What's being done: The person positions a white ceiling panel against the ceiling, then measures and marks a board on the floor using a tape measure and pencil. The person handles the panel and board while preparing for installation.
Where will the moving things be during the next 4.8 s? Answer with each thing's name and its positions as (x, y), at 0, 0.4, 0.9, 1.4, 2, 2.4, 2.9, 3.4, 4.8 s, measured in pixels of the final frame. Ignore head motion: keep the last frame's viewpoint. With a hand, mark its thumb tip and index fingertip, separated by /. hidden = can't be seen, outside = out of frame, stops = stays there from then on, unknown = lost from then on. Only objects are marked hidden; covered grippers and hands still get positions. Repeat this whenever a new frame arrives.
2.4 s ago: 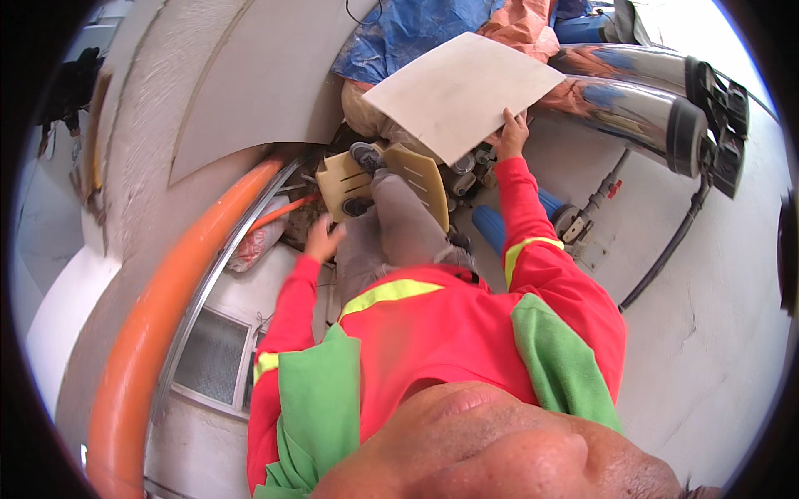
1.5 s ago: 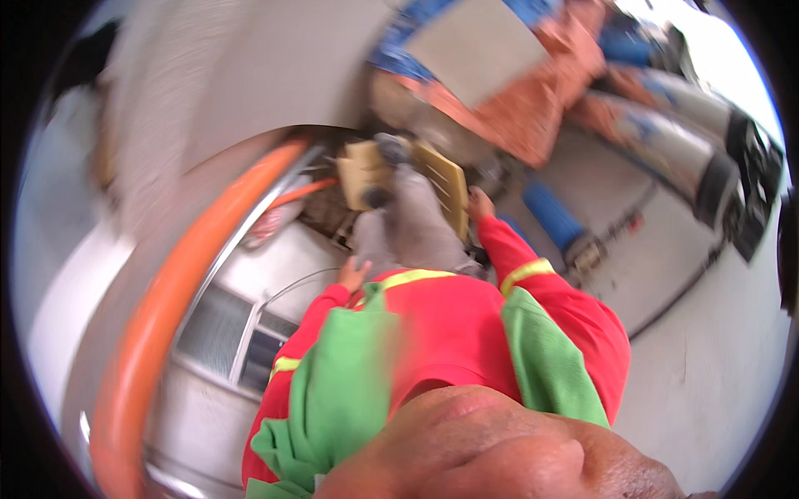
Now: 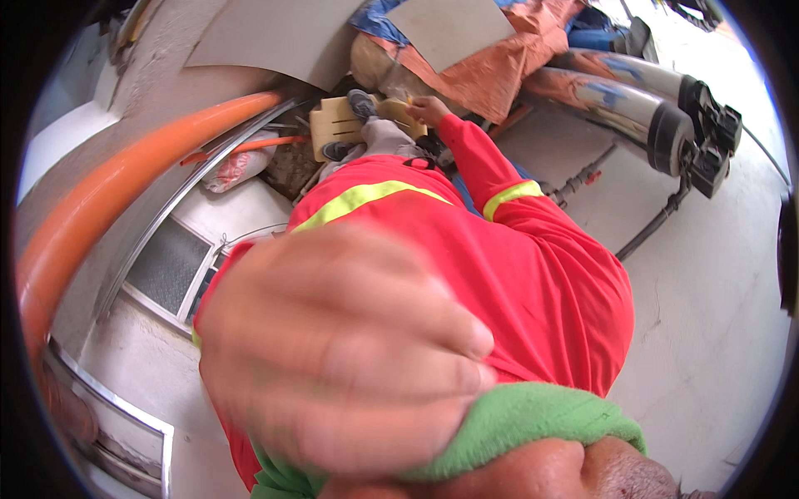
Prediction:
white square ceiling panel: (449, 27) (449, 27) (449, 27) (449, 27) (471, 62) (422, 36) (398, 3) (397, 3) (342, 27)
left hand: (443, 407)/(455, 401) (432, 402)/(482, 401) (314, 176)/(313, 160) (333, 208)/(314, 191) (328, 205)/(309, 183) (331, 204)/(311, 184) (333, 189)/(314, 166) (332, 187)/(314, 166) (271, 13)/outside
right hand: (407, 112)/(412, 116) (433, 141)/(430, 134) (420, 120)/(421, 121) (437, 99)/(434, 101) (459, 69)/(461, 73) (436, 31)/(439, 35) (406, 1)/(411, 5) (407, 1)/(412, 6) (426, 68)/(422, 70)

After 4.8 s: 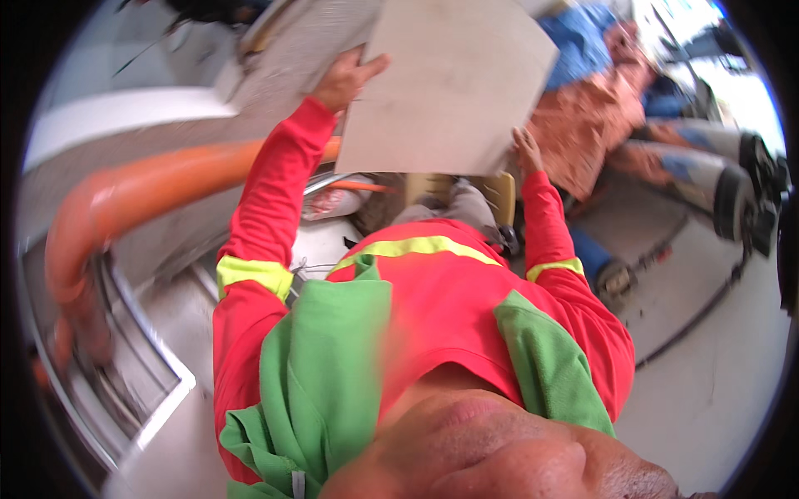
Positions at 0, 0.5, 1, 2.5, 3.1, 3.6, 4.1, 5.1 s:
white square ceiling panel: (443, 85) (281, 73) (93, 299) (190, 442) (165, 250) (274, 6) (479, 26) (529, 103)
yellow pencil: hidden (401, 135) (237, 226) (291, 319) hidden hidden hidden hidden
left hand: (387, 58)/(391, 48) (158, 134)/(127, 146) unknown
right hand: (516, 133)/(512, 135) (379, 142)/(383, 138) (225, 251)/(238, 252) (291, 344)/(282, 340) (254, 103)/(267, 112) outside (687, 29)/(684, 21) (559, 109)/(562, 108)

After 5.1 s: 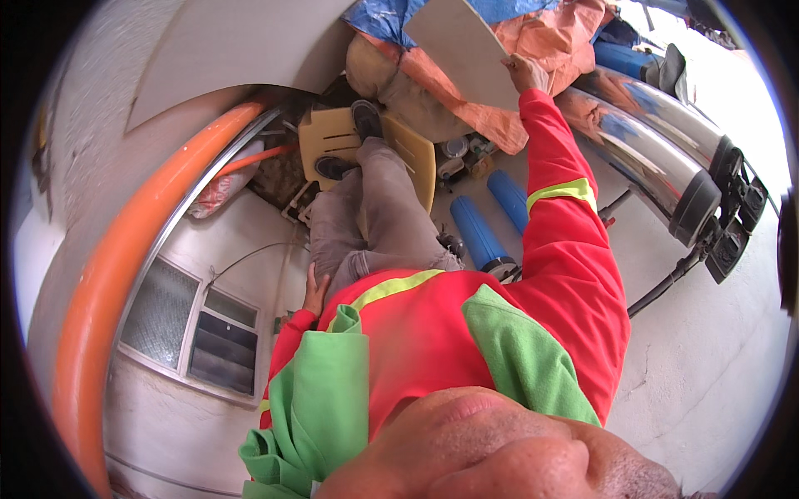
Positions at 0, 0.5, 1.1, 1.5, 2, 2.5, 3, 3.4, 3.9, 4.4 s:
white square ceiling panel: (462, 52) (476, 61) (484, 47) stops
left hand: (328, 277)/(313, 262) (317, 280)/(301, 262) (316, 240)/(316, 232) (304, 225)/(305, 214) (303, 248)/(300, 237) unknown
right hand: (503, 62)/(506, 60) (534, 49)/(539, 48) (440, 207)/(441, 215) (436, 128)/(434, 146) (411, 142)/(416, 136) (432, 108)/(423, 119) (423, 113)/(419, 121) (422, 126)/(415, 125) (432, 203)/(437, 213) (401, 242)/(409, 213)

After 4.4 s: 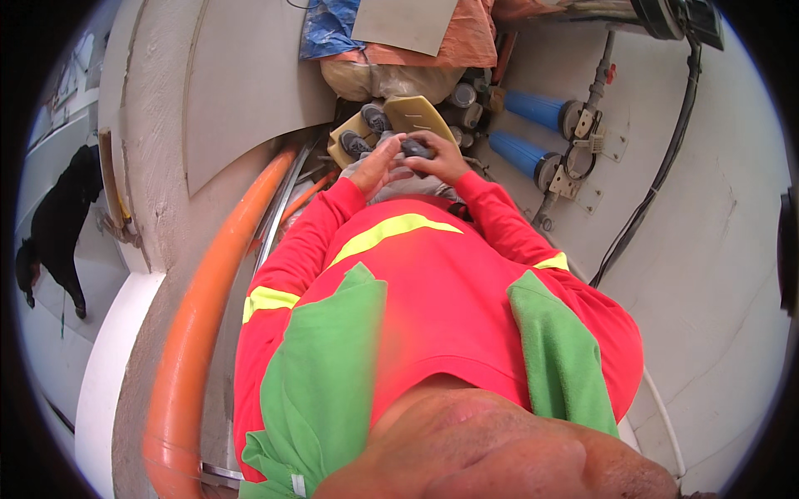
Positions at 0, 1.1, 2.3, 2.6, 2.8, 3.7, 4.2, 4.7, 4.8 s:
white square ceiling panel: (404, 21) (404, 21) (404, 21) (404, 21) (404, 21) hidden hidden (412, 48) (395, 42)
black tape measure with green tape: (417, 148) (352, 181) (324, 199) (316, 114) (337, 66) hidden hidden (372, 49) (365, 57)
yellow pencil: hidden hidden hidden hidden hidden (436, 105) (436, 97) (453, 55) (454, 49)
left hand: (394, 142)/(406, 141) (360, 182)/(358, 186) (334, 196)/(331, 204) (322, 107)/(319, 116) (344, 65)/(335, 68) (371, 46)/(364, 46) stops
right hand: (409, 162)/(409, 141) (456, 142)/(465, 143) (428, 230)/(426, 231) (427, 183)/(425, 186) (451, 108)/(446, 113) (427, 104)/(427, 107) (434, 84)/(431, 93) (446, 48)/(448, 44) (448, 44)/(453, 39)

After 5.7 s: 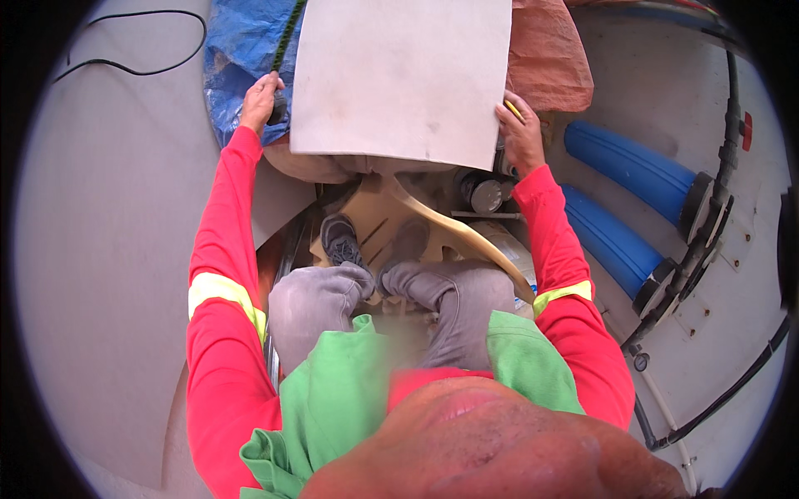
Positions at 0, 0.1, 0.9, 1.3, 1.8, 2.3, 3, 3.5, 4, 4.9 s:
white square ceiling panel: (402, 75) (409, 88) (410, 91) (412, 90) (393, 84) stops
black tape measure with green tape: (276, 110) (293, 110) (333, 29) (332, 25) (382, 40) (421, 204) (321, 57) (332, 54) hidden hidden
yellow pencil: (513, 110) (513, 120) (495, 111) (498, 110) (553, 258) (554, 342) (552, 272) (498, 112) hidden hidden
left hand: (273, 73)/(280, 89) (292, 75)/(296, 91) (355, 4)/(341, 15) (351, 2)/(341, 0) (389, 12)/(381, 21) (424, 154)/(424, 176) (341, 31)/(331, 45) (343, 26)/(338, 36) stops
right hand: (496, 106)/(493, 92) (498, 115)/(496, 104) (492, 108)/(491, 100) (499, 110)/(498, 100) (548, 249)/(549, 233) (544, 346)/(541, 334) (538, 260)/(533, 247) (471, 96)/(468, 105) outside outside

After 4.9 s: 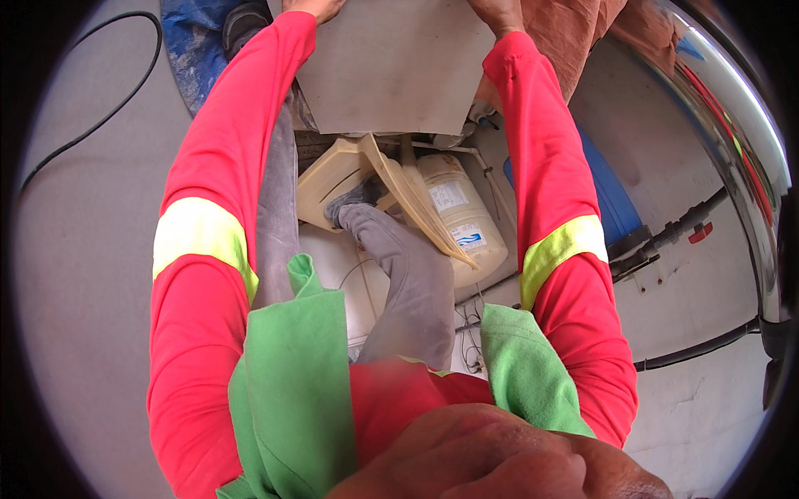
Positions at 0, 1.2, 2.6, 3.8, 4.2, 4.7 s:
black tape measure with green tape: hidden (344, 56) (456, 312) (430, 369) (443, 347) (457, 366)
yellow pencil: hidden hidden (452, 302) hidden (465, 341) (460, 351)
left hand: outside (364, 23)/(349, 35) (472, 326)/(465, 318) (431, 361)/(430, 354) (422, 361)/(430, 342) (450, 367)/(450, 361)
right hand: outside outside (439, 318)/(431, 301) (417, 369)/(411, 351) (435, 352)/(451, 343) (449, 362)/(440, 349)

